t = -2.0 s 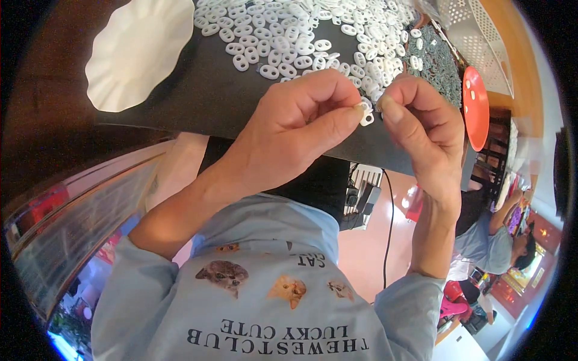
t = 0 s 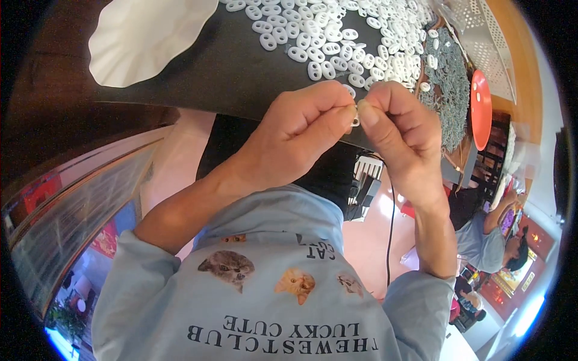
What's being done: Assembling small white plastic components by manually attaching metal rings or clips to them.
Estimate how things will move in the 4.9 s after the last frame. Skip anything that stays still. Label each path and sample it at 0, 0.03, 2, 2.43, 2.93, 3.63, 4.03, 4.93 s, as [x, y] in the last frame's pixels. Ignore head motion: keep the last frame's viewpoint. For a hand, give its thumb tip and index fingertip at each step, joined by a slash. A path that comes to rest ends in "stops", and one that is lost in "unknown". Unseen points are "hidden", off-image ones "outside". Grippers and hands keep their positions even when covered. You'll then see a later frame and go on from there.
white plastic cord-lock insert: [355, 117] [354, 117] [330, 72] [331, 74] [343, 100] [346, 98] [347, 94] [353, 94]
white oval cord-lock housing: [350, 34] [350, 34] [345, 78] [347, 90] [365, 87] [362, 89] [358, 89] [361, 93]
left hand: [350, 114]/[346, 130] [350, 114]/[346, 130] [307, 59]/[332, 73] [314, 66]/[327, 85] [333, 94]/[336, 113] [339, 94]/[340, 111] [340, 89]/[339, 111] [342, 85]/[348, 107]
right hand: [364, 114]/[368, 123] [363, 113]/[367, 122] [352, 98]/[344, 68] [353, 93]/[353, 89] [376, 77]/[369, 92] [372, 78]/[368, 95] [367, 80]/[370, 99] [343, 110]/[365, 88]

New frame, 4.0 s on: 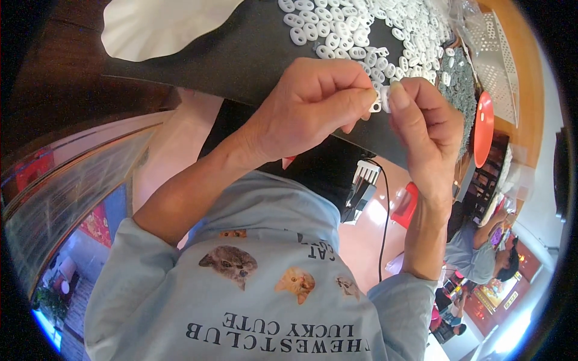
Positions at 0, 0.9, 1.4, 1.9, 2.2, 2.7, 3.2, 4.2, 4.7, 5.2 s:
white plastic cord-lock insert: [375, 102] [379, 103] [377, 116] [378, 117] [378, 112] hidden hidden hidden hidden hidden
white oval cord-lock housing: [386, 99] [387, 103] [383, 114] [381, 115] [380, 111] [368, 119] [365, 119] [458, 136] [481, 143] [481, 143]
left hand: [370, 97]/[363, 117] [372, 93]/[372, 115] [381, 104]/[372, 118] [377, 107]/[365, 120] [380, 101]/[365, 118] [369, 107]/[351, 122] [368, 105]/[357, 123] [367, 115]/[354, 126] [366, 112]/[355, 123] [367, 121]/[352, 129]
right hand: [396, 91]/[393, 110] [367, 116]/[391, 98] [369, 128]/[390, 107] [372, 129]/[386, 109] [370, 126]/[386, 101] [360, 126]/[376, 111] [378, 140]/[376, 116] [493, 157]/[482, 165] outside/[441, 350] [405, 38]/[401, 28]

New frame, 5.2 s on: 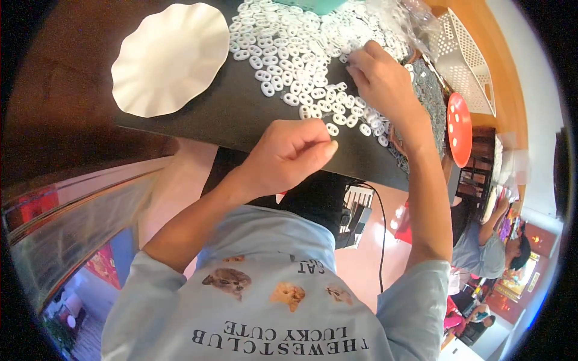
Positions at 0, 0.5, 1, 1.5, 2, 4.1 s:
left hand: [328, 148]/[317, 157] [329, 150]/[318, 159] [316, 122]/[331, 147] [325, 151]/[340, 161] [333, 161]/[339, 162] unknown
right hand: [358, 66]/[354, 58] [348, 61]/[353, 56] [340, 152]/[337, 133] [334, 190]/[341, 157] [424, 142]/[427, 128] [415, 105]/[417, 105]

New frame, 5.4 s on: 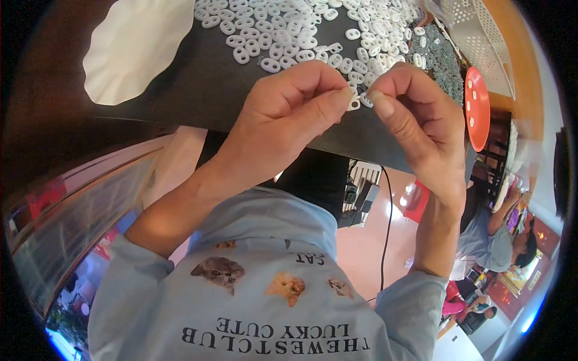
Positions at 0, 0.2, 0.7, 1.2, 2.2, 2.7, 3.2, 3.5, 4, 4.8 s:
white plastic cord-lock insert: [352, 100] [348, 106] [340, 110] [337, 119] [330, 98] [329, 95] [322, 90] [323, 97] [327, 102] [297, 100]
white oval cord-lock housing: [352, 34] [352, 34] [352, 34] [352, 34] [351, 33] [349, 27] [352, 67] [349, 88] [346, 93] [323, 99]
small metal spring: [366, 96] [359, 99] hidden hidden [341, 95] [339, 90] [335, 92] [332, 92] [335, 97] [310, 99]
left hand: [341, 96]/[351, 104] [340, 102]/[347, 109] [335, 110]/[339, 120] [331, 113]/[329, 126] [322, 94]/[324, 108] [318, 93]/[324, 102] [310, 84]/[318, 95] [314, 97]/[321, 106] [315, 97]/[323, 106] [280, 88]/[299, 99]
right hand: [379, 103]/[379, 98] [370, 105]/[375, 106] [352, 108]/[365, 115] [350, 113]/[358, 122] [362, 36]/[363, 27] [355, 29]/[361, 22] [356, 61]/[365, 70] [351, 82]/[358, 93] [350, 85]/[356, 95] [327, 108]/[318, 90]

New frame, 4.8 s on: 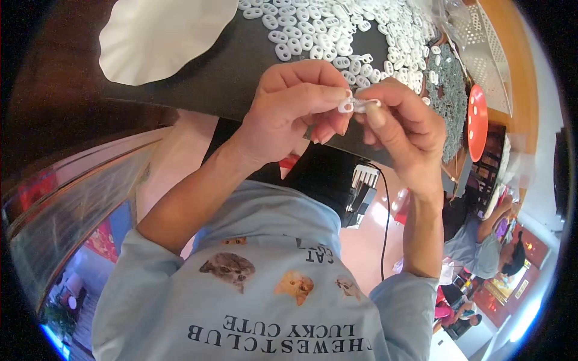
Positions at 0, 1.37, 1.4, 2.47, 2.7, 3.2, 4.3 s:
white plastic cord-lock insert: [346, 104] [361, 125] [362, 125] [370, 117] [369, 116] [367, 118] hidden
white oval cord-lock housing: [367, 106] [375, 128] [375, 129] [383, 119] [383, 118] [381, 120] [378, 127]
small metal spring: [356, 104] [368, 123] [368, 123] hidden hidden hidden hidden
left hand: [332, 90]/[346, 103] [354, 119]/[354, 131] [354, 119]/[354, 131] [364, 109]/[363, 119] [366, 110]/[364, 121] [366, 111]/[362, 122] [363, 112]/[356, 127]
right hand: [368, 114]/[360, 97] [380, 117]/[375, 129] [380, 117]/[374, 128] [366, 132]/[383, 110] [368, 134]/[385, 114] [367, 135]/[382, 110] [357, 136]/[380, 114]

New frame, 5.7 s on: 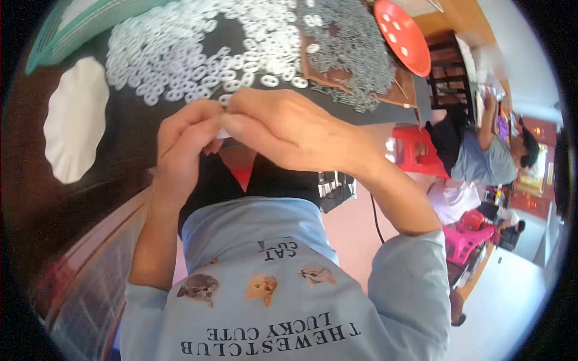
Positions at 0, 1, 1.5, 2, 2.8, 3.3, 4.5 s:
white oval cord-lock housing: [224, 132] [271, 121] [278, 123] [383, 62] hidden hidden hidden
left hand: [212, 121]/[227, 128] [255, 110]/[259, 130] [268, 112]/[272, 123] [246, 126]/[243, 136] [228, 118]/[222, 138] [236, 117]/[226, 141] [225, 111]/[225, 131]
right hand: [233, 131]/[241, 124] [267, 139]/[269, 106] [290, 132]/[293, 118] [386, 60]/[386, 69] [410, 46]/[411, 46] [267, 30]/[259, 21] [222, 36]/[218, 29]

